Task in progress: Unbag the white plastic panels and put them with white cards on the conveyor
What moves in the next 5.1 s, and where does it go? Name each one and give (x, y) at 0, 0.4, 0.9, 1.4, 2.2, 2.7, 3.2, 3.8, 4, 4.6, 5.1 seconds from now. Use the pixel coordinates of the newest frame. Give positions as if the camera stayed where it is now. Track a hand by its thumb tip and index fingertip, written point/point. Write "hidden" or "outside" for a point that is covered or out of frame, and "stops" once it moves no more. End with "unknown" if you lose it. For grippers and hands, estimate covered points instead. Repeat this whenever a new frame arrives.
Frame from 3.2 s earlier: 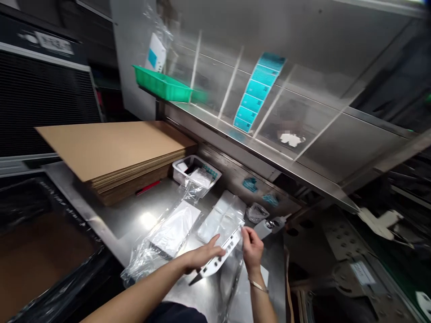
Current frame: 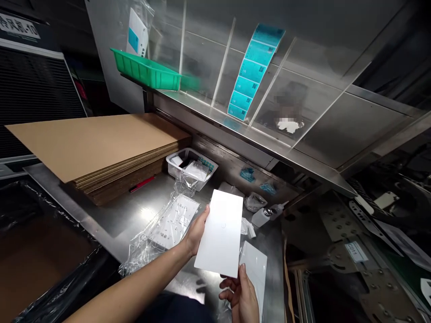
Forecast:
white plastic panel: (220, 233) (219, 229) (220, 231) (222, 236) (218, 237) (238, 226) (241, 231) (223, 234) (225, 233) (226, 236) (218, 226)
left hand: (209, 207)/(223, 216) (209, 206)/(220, 215) (210, 210)/(219, 213) (214, 216)/(222, 215) (207, 214)/(216, 220) (241, 254)/(235, 222) (242, 251)/(236, 224) (214, 217)/(221, 226) (222, 230)/(223, 216) (228, 239)/(227, 219) (206, 205)/(223, 221)
right hand: (242, 263)/(230, 261) (240, 266)/(230, 270) (242, 241)/(241, 237) (224, 234)/(230, 221) (246, 253)/(250, 248) (241, 243)/(225, 251) (251, 241)/(235, 240) (224, 253)/(225, 251) (221, 259)/(224, 260) (225, 259)/(224, 258) (229, 255)/(225, 259)

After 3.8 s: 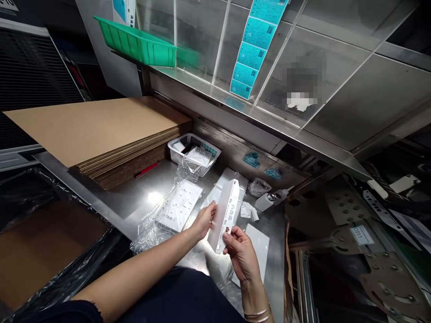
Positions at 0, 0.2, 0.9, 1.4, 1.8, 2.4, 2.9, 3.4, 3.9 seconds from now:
white plastic panel: (224, 216) (227, 216) (227, 218) (219, 210) (218, 220) (217, 234) (214, 235) (196, 225) (205, 231)
left hand: (216, 201)/(223, 209) (223, 213)/(225, 200) (229, 221)/(229, 203) (207, 190)/(225, 204) unknown
right hand: (225, 234)/(226, 232) (222, 239)/(225, 240) (226, 239)/(225, 239) (231, 236)/(227, 239) (258, 216)/(256, 213) (245, 222)/(240, 214) (236, 222)/(229, 214) (244, 211)/(241, 211) (225, 214)/(226, 217)

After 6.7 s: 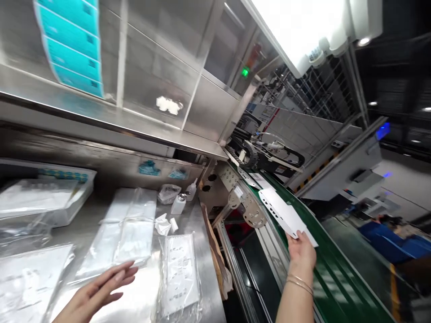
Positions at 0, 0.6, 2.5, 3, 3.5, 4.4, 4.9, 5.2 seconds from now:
white plastic panel: (290, 218) (128, 288) (138, 264) (138, 266) (125, 257) (102, 285) (106, 283) (124, 258)
right hand: (293, 228)/(295, 223) (157, 213)/(152, 216) unknown

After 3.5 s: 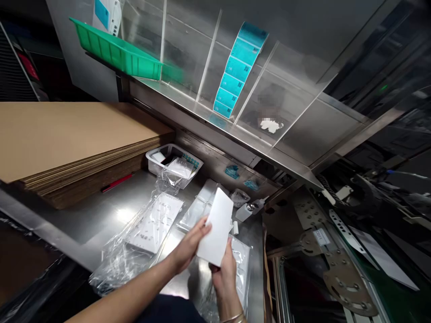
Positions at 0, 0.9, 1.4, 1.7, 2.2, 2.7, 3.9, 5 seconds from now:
white plastic panel: (216, 227) (206, 236) (209, 236) (216, 227) (206, 222) (198, 212) (201, 219) (209, 213)
white wiping cloth: (229, 223) (229, 223) (229, 223) (229, 223) (229, 223) (228, 222) (247, 215) (249, 212)
left hand: (212, 232)/(214, 215) (203, 205)/(218, 211) (206, 204)/(214, 220) (204, 210)/(209, 219) (201, 209)/(209, 214) (192, 198)/(199, 200) (198, 202)/(205, 206) (202, 197)/(213, 204)
right hand: (227, 237)/(216, 237) (196, 267)/(194, 270) (220, 252)/(215, 253) (233, 234)/(232, 229) (225, 228)/(221, 227) (233, 219)/(233, 219) (248, 203)/(255, 208) (251, 205)/(249, 206)

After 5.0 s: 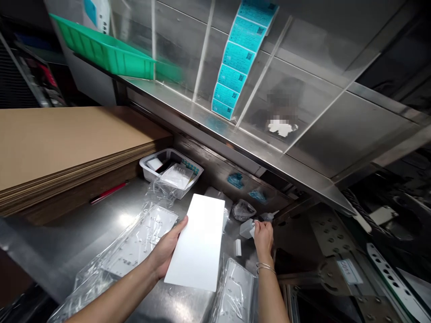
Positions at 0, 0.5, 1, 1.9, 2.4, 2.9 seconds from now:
white plastic panel: (198, 241) (191, 240) (187, 246) (171, 251) (158, 316) (125, 301)
white wiping cloth: (254, 230) (238, 234) (234, 234) (229, 234) (231, 241) (231, 241)
left hand: (190, 220)/(205, 228) (181, 218)/(194, 219) (179, 224)/(189, 222) (161, 227)/(177, 227) (130, 318)/(158, 260) (115, 309)/(131, 292)
right hand: (255, 222)/(254, 222) (243, 236)/(238, 226) (208, 272)/(195, 251) (231, 237)/(230, 230) unknown

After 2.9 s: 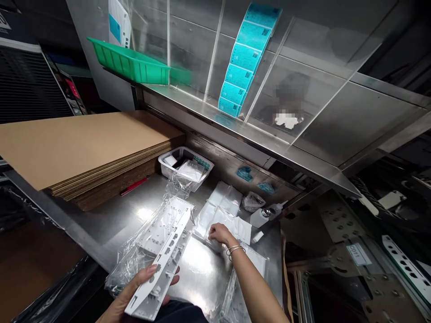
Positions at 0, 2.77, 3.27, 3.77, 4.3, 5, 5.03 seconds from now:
white plastic panel: (162, 266) (170, 217) (168, 219) stops
white plastic panel: hidden hidden hidden outside (213, 247) (216, 239) (216, 240)
clear plastic bag: (217, 214) (154, 247) (155, 243) (155, 240) stops
left hand: (159, 265)/(165, 260) (175, 237)/(172, 212) unknown

